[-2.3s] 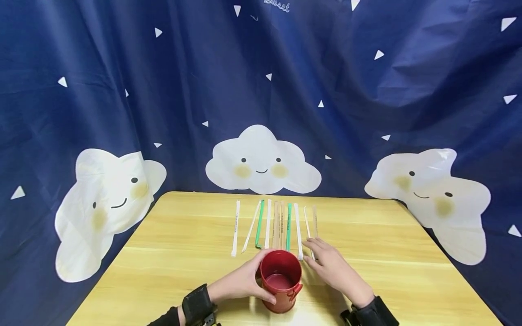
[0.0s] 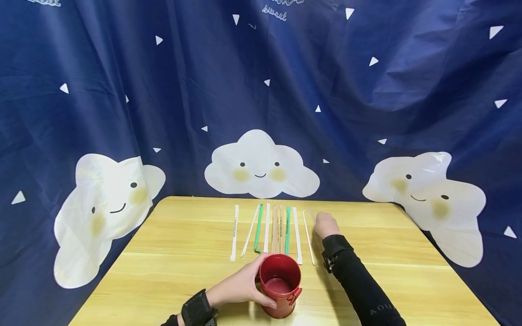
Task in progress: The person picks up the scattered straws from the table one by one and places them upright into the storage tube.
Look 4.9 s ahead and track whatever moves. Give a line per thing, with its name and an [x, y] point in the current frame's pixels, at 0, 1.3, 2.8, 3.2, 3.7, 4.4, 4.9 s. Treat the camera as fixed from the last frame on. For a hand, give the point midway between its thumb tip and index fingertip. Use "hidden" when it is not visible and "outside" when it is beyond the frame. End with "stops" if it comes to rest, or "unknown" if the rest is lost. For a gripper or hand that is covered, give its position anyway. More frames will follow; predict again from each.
brown paper-wrapped straw: [314, 234] [318, 214] [280, 254] [278, 255] [269, 274] stops
right hand: [319, 226] [316, 209] [279, 258] [278, 257] [292, 230] [309, 228] [309, 232]

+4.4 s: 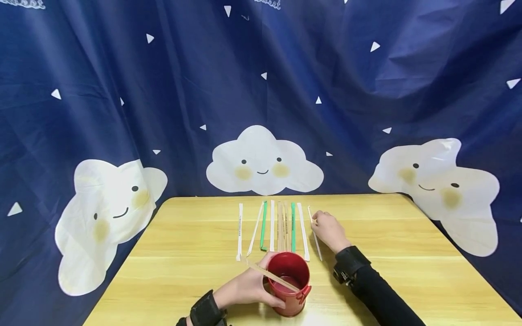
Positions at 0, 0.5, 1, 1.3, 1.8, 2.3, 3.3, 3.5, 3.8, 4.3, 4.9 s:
thin white wrapped straw: [315, 234] [315, 234] [315, 227] [314, 224] [307, 213] [306, 218] [284, 258] [282, 259] [277, 264] stops
right hand: [314, 224] [314, 228] [315, 227] [315, 226] [304, 213] [304, 220] [284, 263] [284, 264] [287, 262] [296, 254] [304, 234]

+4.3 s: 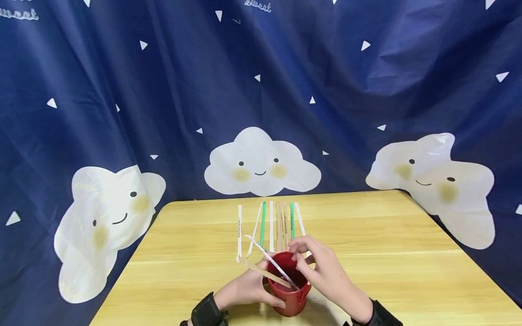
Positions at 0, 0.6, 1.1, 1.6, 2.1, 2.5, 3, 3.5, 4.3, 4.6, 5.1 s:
wide white wrapped straw: [302, 226] [302, 226] [302, 226] [302, 226] [301, 230] [306, 228] [308, 228] [308, 226] [294, 221] [295, 217] [290, 232]
right hand: [293, 253] [301, 233] [304, 229] [304, 227] [302, 225] [305, 224] [305, 226] [306, 222] [294, 219] [298, 224] [292, 237]

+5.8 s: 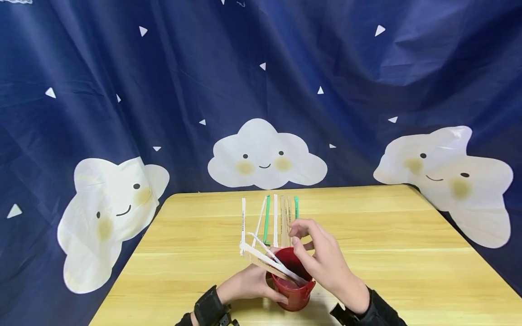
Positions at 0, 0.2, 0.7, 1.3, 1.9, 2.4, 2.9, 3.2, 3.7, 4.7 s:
green wrapped straw: [297, 213] [297, 213] [297, 213] [297, 213] [304, 220] [306, 221] [300, 213] [294, 212] [294, 210] [293, 229]
right hand: [293, 235] [292, 234] [308, 216] [297, 218] [300, 215] [301, 215] [295, 208] [290, 210] [295, 213] [294, 233]

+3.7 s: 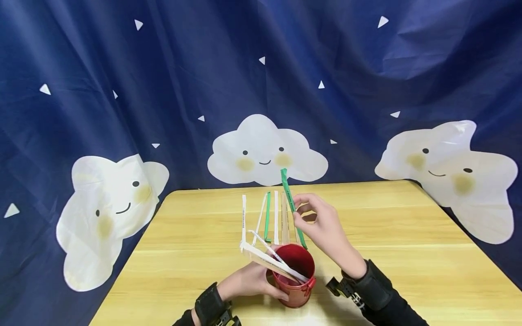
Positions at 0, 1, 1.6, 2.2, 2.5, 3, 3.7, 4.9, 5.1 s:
green wrapped straw: [294, 209] [293, 228] [286, 237] [274, 261] stops
brown paper-wrapped straw: [294, 227] [294, 227] [294, 227] [294, 227] [294, 227] [294, 227] [294, 227] [301, 216] [301, 216]
right hand: [295, 211] [294, 231] [287, 238] [286, 240] [288, 239] [297, 216] stops

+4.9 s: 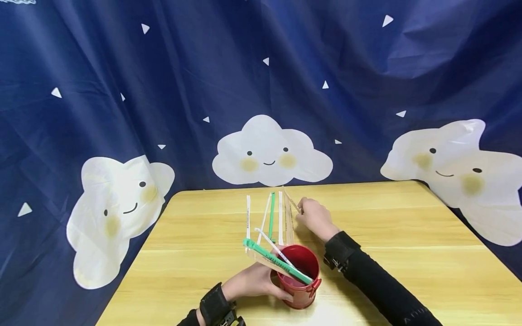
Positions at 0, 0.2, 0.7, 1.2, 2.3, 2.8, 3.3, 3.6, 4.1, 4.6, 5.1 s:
brown paper-wrapped straw: [304, 216] [305, 216] [308, 213] [316, 214] [302, 228] [296, 237] [280, 255] stops
right hand: [300, 213] [301, 213] [309, 214] [320, 220] [305, 233] [298, 239] [297, 238] [299, 237] [304, 220] [294, 214] [292, 220]

